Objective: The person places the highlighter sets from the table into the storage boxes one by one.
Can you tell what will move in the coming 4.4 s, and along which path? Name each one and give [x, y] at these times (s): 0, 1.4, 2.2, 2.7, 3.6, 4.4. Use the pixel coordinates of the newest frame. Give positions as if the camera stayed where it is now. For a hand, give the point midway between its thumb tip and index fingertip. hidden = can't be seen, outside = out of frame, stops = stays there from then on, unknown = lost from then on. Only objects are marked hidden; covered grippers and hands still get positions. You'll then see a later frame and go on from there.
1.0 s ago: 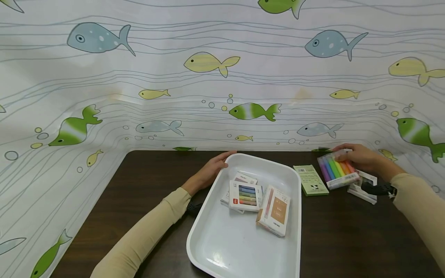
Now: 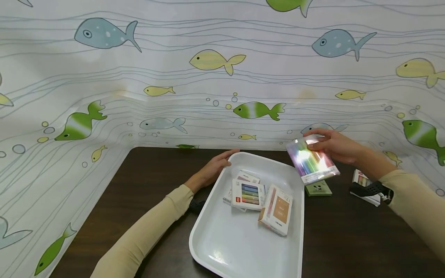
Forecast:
clear pack of rainbow highlighters: [312, 160] [257, 232] [240, 245] stops
right hand: [305, 142] [237, 212] [247, 179] [278, 168] [303, 167] [310, 178]

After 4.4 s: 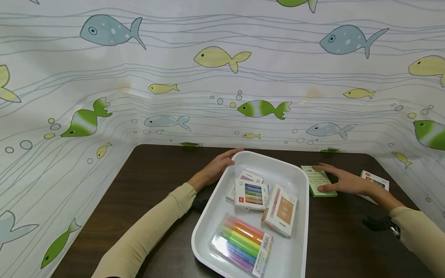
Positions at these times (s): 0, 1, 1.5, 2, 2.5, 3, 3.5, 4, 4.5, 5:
green pack with cow picture: [318, 181] [320, 180] [321, 182] [324, 181] [328, 175] [322, 167] [308, 168] [295, 171] [279, 177] [265, 196]
right hand: [315, 179] [317, 177] [325, 172] [329, 167] [333, 161] [327, 153] [311, 153] [299, 156] [281, 159] [262, 173]

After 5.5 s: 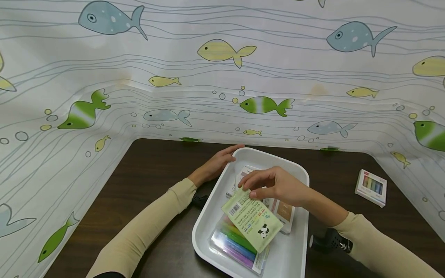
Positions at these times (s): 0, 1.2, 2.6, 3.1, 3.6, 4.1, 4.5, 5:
green pack with cow picture: [252, 219] [234, 244] stops
right hand: [245, 194] [240, 217] [290, 195] [315, 184] [336, 180] [360, 179] [372, 181] [372, 182]

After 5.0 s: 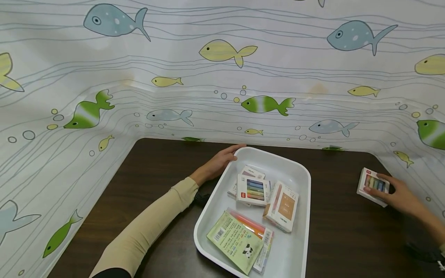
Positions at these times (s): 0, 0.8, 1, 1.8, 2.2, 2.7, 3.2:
white box of pastel highlighters: [373, 186] [367, 178] [355, 172] [288, 169] [267, 170] [258, 172] [260, 176]
right hand: [374, 181] [376, 173] [364, 167] [291, 162] [269, 163] [259, 165] [265, 158]

